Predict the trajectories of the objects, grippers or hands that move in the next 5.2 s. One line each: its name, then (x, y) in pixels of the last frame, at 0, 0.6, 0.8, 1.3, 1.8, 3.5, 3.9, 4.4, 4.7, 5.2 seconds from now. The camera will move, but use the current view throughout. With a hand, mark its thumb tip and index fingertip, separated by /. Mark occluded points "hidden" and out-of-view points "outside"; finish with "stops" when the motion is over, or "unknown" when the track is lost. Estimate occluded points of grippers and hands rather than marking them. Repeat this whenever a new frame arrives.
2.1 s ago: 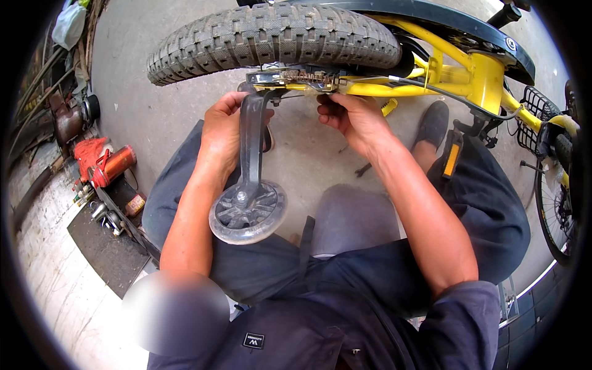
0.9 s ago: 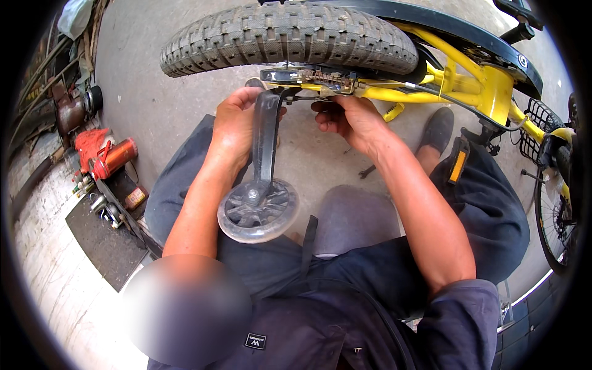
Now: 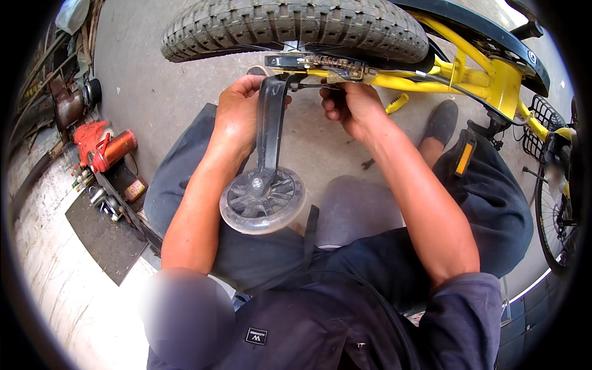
left hand: (278, 89)/(276, 86) (281, 93)/(276, 86) (282, 93)/(276, 85) (285, 97)/(276, 86) (280, 86)/(277, 83) (297, 114)/(287, 121) (301, 109)/(290, 120) (261, 92)/(271, 105) (274, 91)/(281, 102) (273, 91)/(283, 100)
right hand: (333, 75)/(325, 81) (338, 76)/(326, 77) (336, 73)/(323, 76) (330, 79)/(322, 82) (337, 78)/(328, 81) (335, 93)/(329, 102) (346, 88)/(339, 91) (343, 81)/(340, 86) (344, 81)/(339, 83) (341, 78)/(336, 84)

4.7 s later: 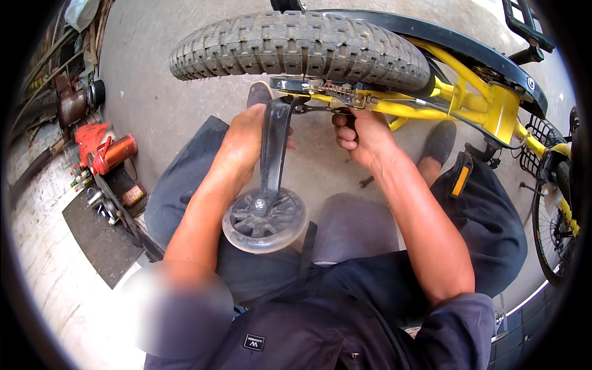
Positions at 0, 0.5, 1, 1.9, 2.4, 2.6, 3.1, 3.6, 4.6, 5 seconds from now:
left hand: (277, 109)/(284, 121) (277, 110)/(286, 119) (276, 110)/(289, 117) (274, 106)/(288, 113) (275, 109)/(287, 115) (275, 111)/(285, 115) (276, 107)/(285, 111) (276, 106)/(285, 111) (274, 102)/(290, 110) (282, 98)/(293, 103)
right hand: (346, 101)/(341, 104) (343, 99)/(338, 104) (345, 97)/(338, 102) (350, 102)/(338, 103) (344, 99)/(334, 103) (342, 99)/(332, 104) (340, 102)/(329, 103) (340, 93)/(327, 100) (338, 102)/(332, 102) (339, 98)/(336, 99)

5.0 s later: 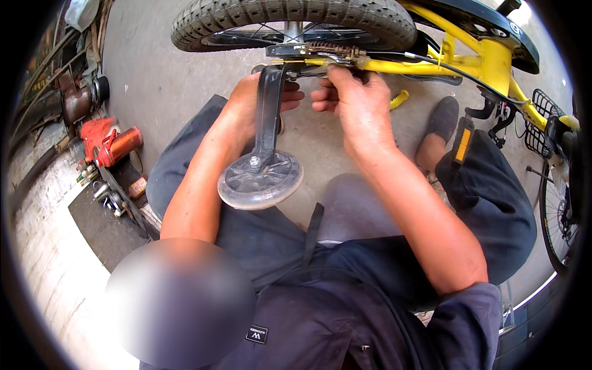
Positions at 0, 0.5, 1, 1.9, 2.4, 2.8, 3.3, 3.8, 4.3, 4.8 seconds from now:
left hand: (279, 72)/(291, 78) (279, 75)/(293, 82) (277, 75)/(289, 79) (275, 78)/(283, 77) (275, 79)/(287, 78) (280, 81)/(284, 77) (279, 78)/(287, 80) (279, 79)/(284, 79) (277, 77)/(279, 76) (281, 80)/(279, 80)
right hand: (332, 64)/(331, 68) (342, 69)/(334, 70) (351, 71)/(340, 72) (343, 74)/(335, 76) (345, 73)/(338, 75) (339, 80)/(334, 79) (342, 72)/(337, 69) (341, 78)/(336, 76) stops

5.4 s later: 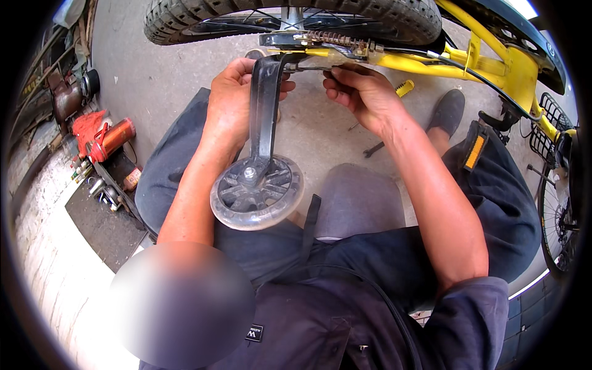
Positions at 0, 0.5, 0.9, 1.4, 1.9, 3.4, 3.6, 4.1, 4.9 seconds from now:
left hand: (277, 70)/(274, 70) (279, 74)/(272, 70) (281, 80)/(273, 72) (284, 86)/(270, 72) (287, 84)/(272, 71) (274, 67)/(280, 67) (274, 68)/(279, 66) (277, 67)/(282, 65) (267, 62)/(284, 64)

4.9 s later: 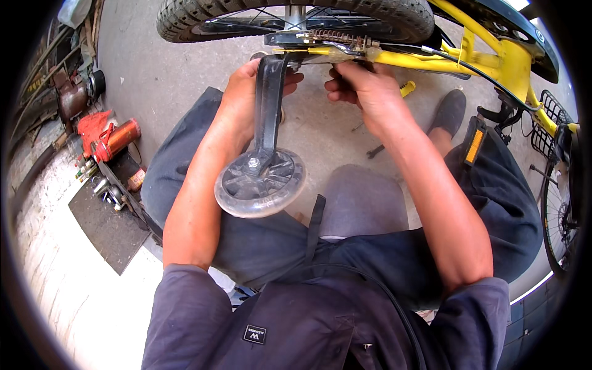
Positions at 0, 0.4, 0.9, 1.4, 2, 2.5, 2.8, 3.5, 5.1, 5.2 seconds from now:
dark-handled screwdriver: (330, 63) (343, 72) (337, 81) (333, 67) (330, 67) (328, 66) (328, 65) (331, 67) (346, 73) (341, 67)
left hand: (273, 62)/(289, 64) (277, 64)/(294, 66) (279, 65)/(297, 67) (274, 64)/(290, 69) (276, 63)/(283, 67) (283, 73)/(280, 68) (278, 66)/(282, 67) (288, 88)/(282, 66) (285, 65)/(295, 71) (278, 66)/(294, 71)
right hand: (338, 60)/(335, 62) (322, 66)/(341, 68) (317, 77)/(341, 72) (342, 61)/(337, 64) (342, 65)/(334, 65) (339, 64)/(330, 64) (340, 62)/(333, 62) (340, 65)/(335, 67) (329, 67)/(349, 71) (332, 66)/(347, 66)

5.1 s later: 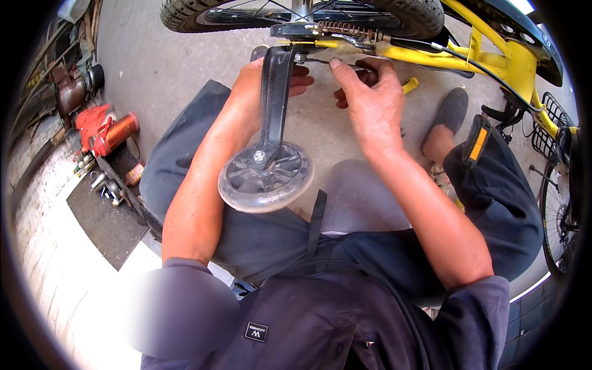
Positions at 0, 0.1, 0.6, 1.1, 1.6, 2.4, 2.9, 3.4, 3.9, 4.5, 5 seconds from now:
dark-handled screwdriver: (352, 68) (346, 62) (336, 61) (334, 61) (332, 60) (335, 59) (329, 61) (319, 60) (327, 62) (335, 60) (334, 63)
left hand: (289, 58)/(298, 65) (282, 59)/(297, 65) (284, 59)/(293, 65) (288, 81)/(288, 63) (299, 86)/(286, 66) (291, 70)/(289, 73) (289, 85)/(280, 70) (285, 63)/(285, 68) (289, 82)/(277, 68) (283, 63)/(289, 70) (285, 63)/(288, 65)
right hand: (334, 61)/(354, 65) (338, 60)/(352, 60) (350, 57)/(344, 59) (347, 58)/(338, 60) (342, 57)/(333, 60) (343, 55)/(336, 58) (335, 59)/(328, 63) (325, 56)/(318, 62) (333, 57)/(329, 64) (343, 56)/(342, 58) (340, 58)/(345, 64)

